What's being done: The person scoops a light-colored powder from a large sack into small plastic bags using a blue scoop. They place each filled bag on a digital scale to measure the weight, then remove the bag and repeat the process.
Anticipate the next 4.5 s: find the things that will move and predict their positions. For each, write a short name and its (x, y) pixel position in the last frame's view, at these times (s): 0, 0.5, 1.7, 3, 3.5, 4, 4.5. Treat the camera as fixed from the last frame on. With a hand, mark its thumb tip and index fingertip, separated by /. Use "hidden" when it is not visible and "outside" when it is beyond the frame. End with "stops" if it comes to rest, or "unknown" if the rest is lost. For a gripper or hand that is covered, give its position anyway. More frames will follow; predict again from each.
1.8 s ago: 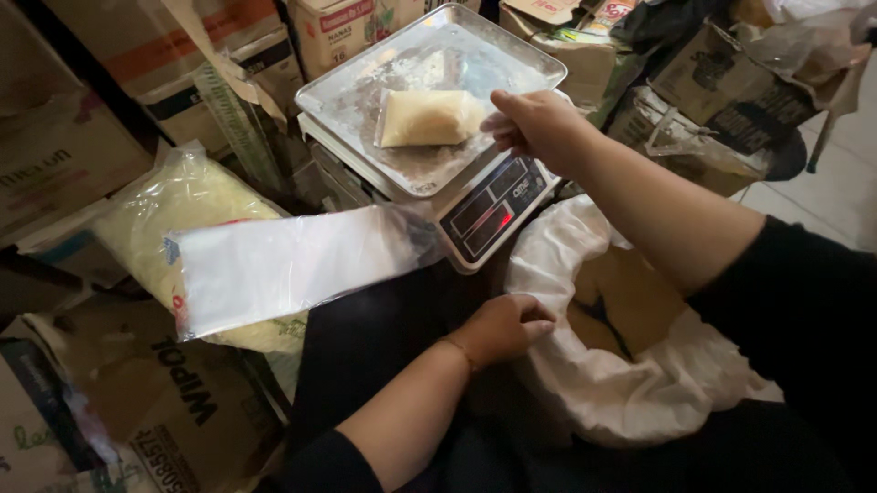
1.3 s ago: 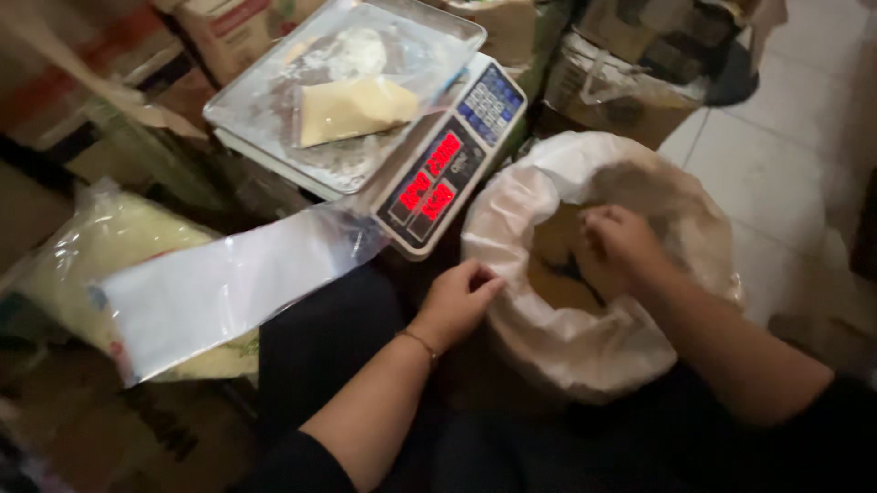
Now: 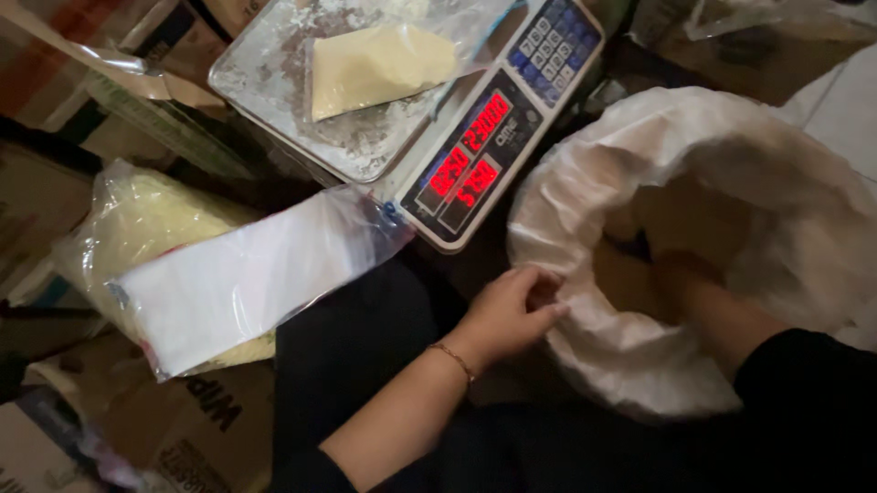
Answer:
blue scoop: (634, 246) (643, 243) (497, 9) (721, 233) (645, 252) (603, 265) (603, 265)
left hand: (565, 310)/(557, 281) (567, 322)/(564, 278) (560, 344)/(564, 283) (554, 311)/(553, 289) stops
right hand: (660, 283)/(673, 282) (654, 272)/(662, 265) outside/(579, 5) (838, 271)/(828, 259) (701, 289)/(701, 273) (653, 279)/(639, 247) (649, 280)/(650, 268)

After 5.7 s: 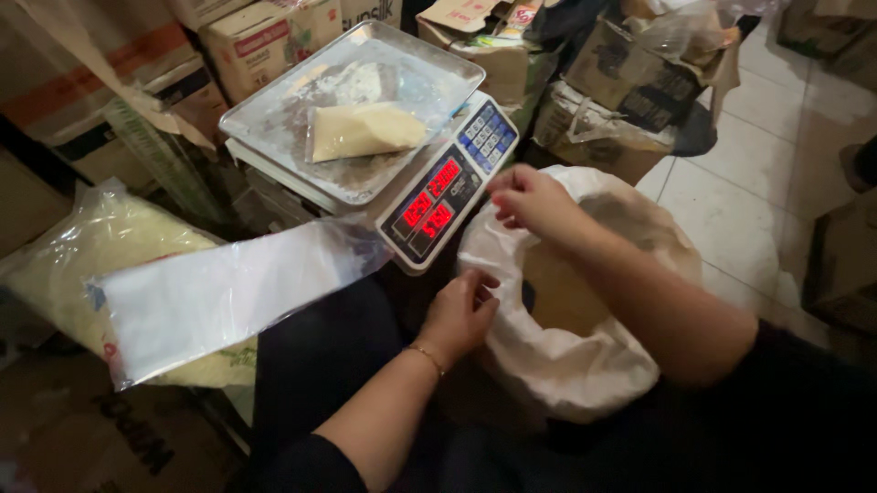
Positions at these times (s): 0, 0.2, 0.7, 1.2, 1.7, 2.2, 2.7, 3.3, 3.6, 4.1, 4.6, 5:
small clear plastic bag of powder: (366, 131) (366, 131) (366, 131) (358, 124) (353, 101) (361, 87) (368, 81) (505, 234) (532, 297) (547, 306) (576, 329) (571, 320)
left hand: (494, 299)/(492, 285) (494, 299)/(491, 283) (497, 292)/(488, 278) (489, 283)/(481, 272) (305, 38)/outside (340, 7)/(327, 9) outside (537, 213)/(540, 158) (569, 264)/(566, 267) (579, 232)/(576, 259) (668, 246)/(657, 273) (621, 248)/(616, 255)
right hand: (499, 198)/(492, 189) (476, 157)/(477, 138) (435, 110)/(439, 117) (419, 109)/(427, 116) (354, 20)/(366, 17) outside/(399, 2) (411, 38)/(413, 18) (509, 177)/(506, 175) (551, 249)/(555, 242) (605, 246)/(593, 231) (585, 290)/(554, 281) (551, 269)/(564, 255)

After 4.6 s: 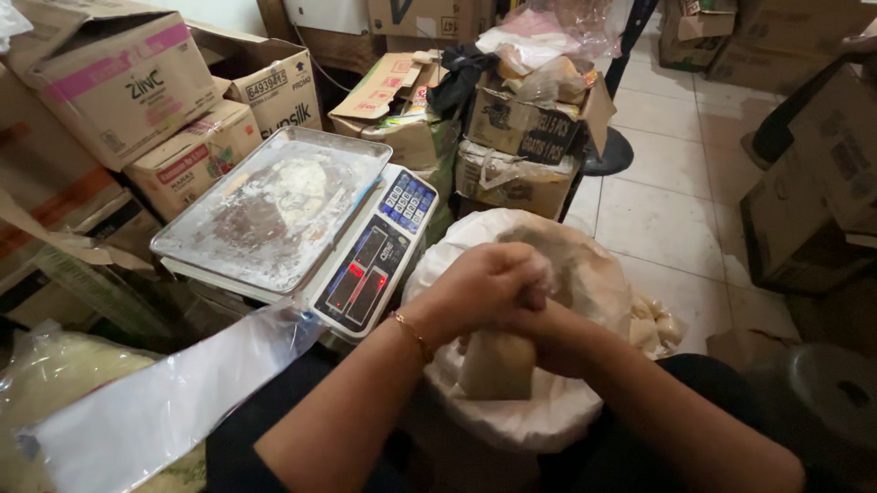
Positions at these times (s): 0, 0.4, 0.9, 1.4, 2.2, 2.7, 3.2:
small clear plastic bag of powder: (497, 359) (507, 351) (497, 338) (486, 323) (464, 313) (445, 327) (481, 227)
left hand: (539, 265)/(540, 290) (514, 276)/(515, 283) (499, 299)/(472, 295) (510, 250)/(504, 254) (478, 275)/(471, 293) (462, 296)/(463, 291) (481, 183)/(477, 186)
right hand: (489, 321)/(470, 320) (480, 309)/(489, 294) (465, 319)/(465, 307) (494, 263)/(485, 259) (482, 219)/(491, 246) (480, 274)/(485, 280) (501, 219)/(504, 237)

